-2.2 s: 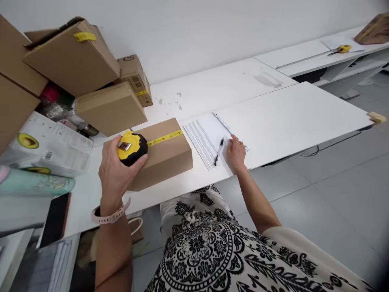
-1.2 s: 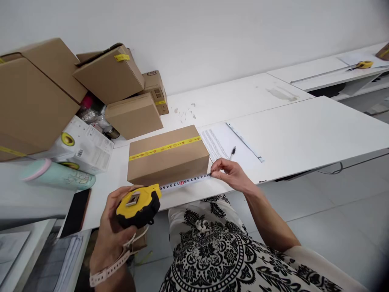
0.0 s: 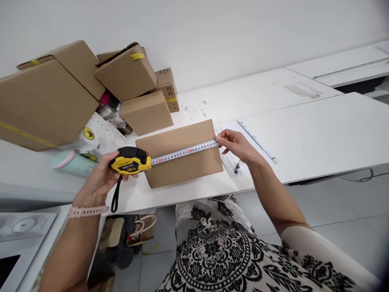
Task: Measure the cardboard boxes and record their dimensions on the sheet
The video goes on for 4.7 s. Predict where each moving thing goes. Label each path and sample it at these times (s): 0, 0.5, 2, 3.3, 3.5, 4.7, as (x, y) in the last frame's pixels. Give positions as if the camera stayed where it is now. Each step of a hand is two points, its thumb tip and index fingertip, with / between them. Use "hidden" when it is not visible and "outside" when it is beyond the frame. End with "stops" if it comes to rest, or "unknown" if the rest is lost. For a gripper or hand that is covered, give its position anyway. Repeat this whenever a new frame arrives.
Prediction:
yellow and black tape measure: (131, 161) (138, 142) (123, 146) (123, 151) (122, 153) (115, 156)
cardboard box with yellow tape stripe: (181, 154) (173, 150) stops
left hand: (123, 150)/(131, 153) (133, 133)/(140, 136) (115, 140)/(122, 141) (114, 145)/(120, 146) (114, 148)/(121, 149) (107, 150)/(114, 151)
right hand: (213, 138)/(219, 143) (204, 127)/(205, 124) (202, 126)/(199, 128) (196, 132)/(195, 132) stops

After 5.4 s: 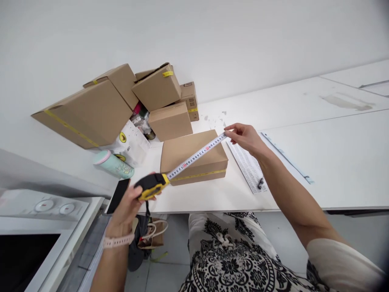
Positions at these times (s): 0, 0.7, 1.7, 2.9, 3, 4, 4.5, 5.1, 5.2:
yellow and black tape measure: (151, 186) (219, 207) hidden (223, 229) (225, 231) (229, 233) (230, 205) (224, 184) (225, 181)
black and clear pen: (261, 182) (261, 182) (261, 182) (261, 182) (261, 182) (261, 182) (266, 176) (304, 173) (297, 176)
left hand: (145, 188)/(153, 179) (216, 204)/(227, 196) unknown
right hand: (222, 132)/(223, 132) (205, 132)/(203, 133) (235, 157)/(227, 159) (214, 125)/(213, 130) (211, 127)/(213, 133) (226, 142)/(222, 150) (262, 169)/(263, 166) (300, 161)/(288, 167) (290, 165)/(277, 166)

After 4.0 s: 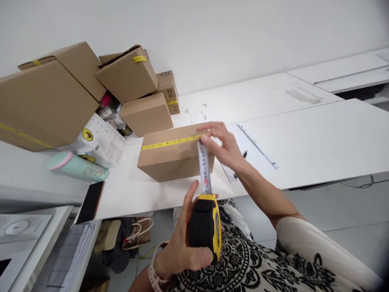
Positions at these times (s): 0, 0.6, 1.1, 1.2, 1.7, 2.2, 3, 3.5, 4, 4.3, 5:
yellow and black tape measure: (205, 228) (210, 196) (205, 177) (206, 174) (201, 177) stops
black and clear pen: (243, 159) (242, 165) (273, 159) (268, 162) (267, 158) (267, 156) (264, 157) (265, 156) stops
left hand: (211, 256)/(196, 183) (208, 207)/(215, 178) (202, 185)/(210, 167) (211, 185)/(216, 169) (245, 191)/(247, 176) stops
right hand: (201, 137)/(198, 145) (238, 160)/(239, 157) (267, 150)/(259, 156) (260, 155)/(250, 156) (245, 162)/(248, 164) (245, 164)/(253, 167) stops

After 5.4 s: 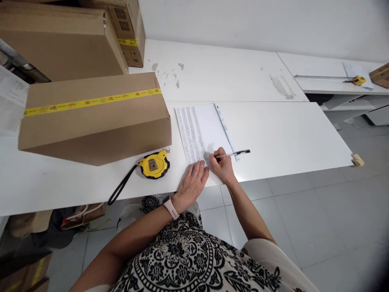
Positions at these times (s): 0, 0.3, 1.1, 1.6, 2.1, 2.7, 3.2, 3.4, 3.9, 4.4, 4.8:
yellow and black tape measure: (154, 165) (154, 165) (154, 165) (154, 165) (154, 165) (157, 166) (86, 177) (33, 185) outside (141, 136) (29, 122)
cardboard box with yellow tape stripe: (97, 118) (97, 118) (97, 118) (97, 118) (97, 118) (97, 118) (97, 118) (101, 124) (126, 144) stops
black and clear pen: (230, 154) (230, 154) (230, 153) (232, 154) (236, 156) (183, 158) stops
left hand: (201, 179)/(207, 168) (201, 179)/(207, 168) (201, 179)/(207, 168) (201, 179)/(207, 168) (200, 180)/(207, 168) (164, 171)/(150, 154) unknown
right hand: (210, 156)/(216, 159) (210, 156)/(216, 159) (210, 156)/(216, 159) (211, 155)/(216, 159) (214, 152)/(218, 155) (214, 150)/(213, 141) (175, 147)/(173, 130) (164, 145)/(166, 125) (183, 136)/(179, 127) (182, 125)/(184, 146) (188, 116)/(195, 131)

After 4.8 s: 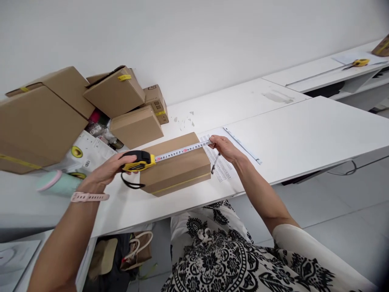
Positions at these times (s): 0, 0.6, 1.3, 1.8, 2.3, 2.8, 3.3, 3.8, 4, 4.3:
yellow and black tape measure: (138, 161) (121, 171) (119, 172) (119, 194) (200, 221) (207, 231) (206, 232) (199, 237) (176, 245) (144, 215)
left hand: (139, 157)/(144, 159) (121, 165)/(125, 168) (117, 167)/(123, 171) (112, 192)/(122, 178) (186, 211)/(208, 213) (196, 222)/(211, 215) (195, 223)/(212, 218) (190, 228)/(205, 221) (164, 258)/(176, 212) (137, 221)/(140, 201)
right hand: (208, 138)/(214, 146) (199, 145)/(200, 144) (197, 147)/(192, 150) (201, 127)/(199, 130) (177, 132)/(176, 136) (177, 139)/(183, 141) (177, 138)/(184, 139) (176, 136)/(183, 139) (196, 127)/(193, 133) (212, 164)/(204, 165)

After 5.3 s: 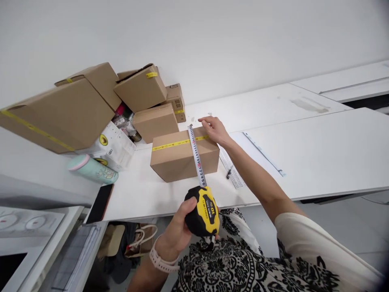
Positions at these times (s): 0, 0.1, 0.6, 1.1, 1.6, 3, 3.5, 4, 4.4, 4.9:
yellow and black tape measure: (202, 212) (203, 210) (207, 214) (211, 214) (208, 216) (193, 186) stops
black and clear pen: (230, 171) (230, 171) (230, 171) (230, 171) (230, 171) (275, 170) stops
left hand: (194, 196)/(211, 195) (196, 193)/(211, 195) (201, 197)/(218, 202) (204, 200)/(221, 201) (209, 208)/(216, 199) (222, 195)/(218, 178) (251, 201)/(256, 186) stops
right hand: (202, 122)/(197, 123) (197, 122)/(192, 124) (188, 128)/(190, 132) (188, 130)/(189, 132) (191, 123)/(192, 127) (276, 160)/(265, 165) (253, 169)/(256, 171) (252, 172)/(261, 176) stops

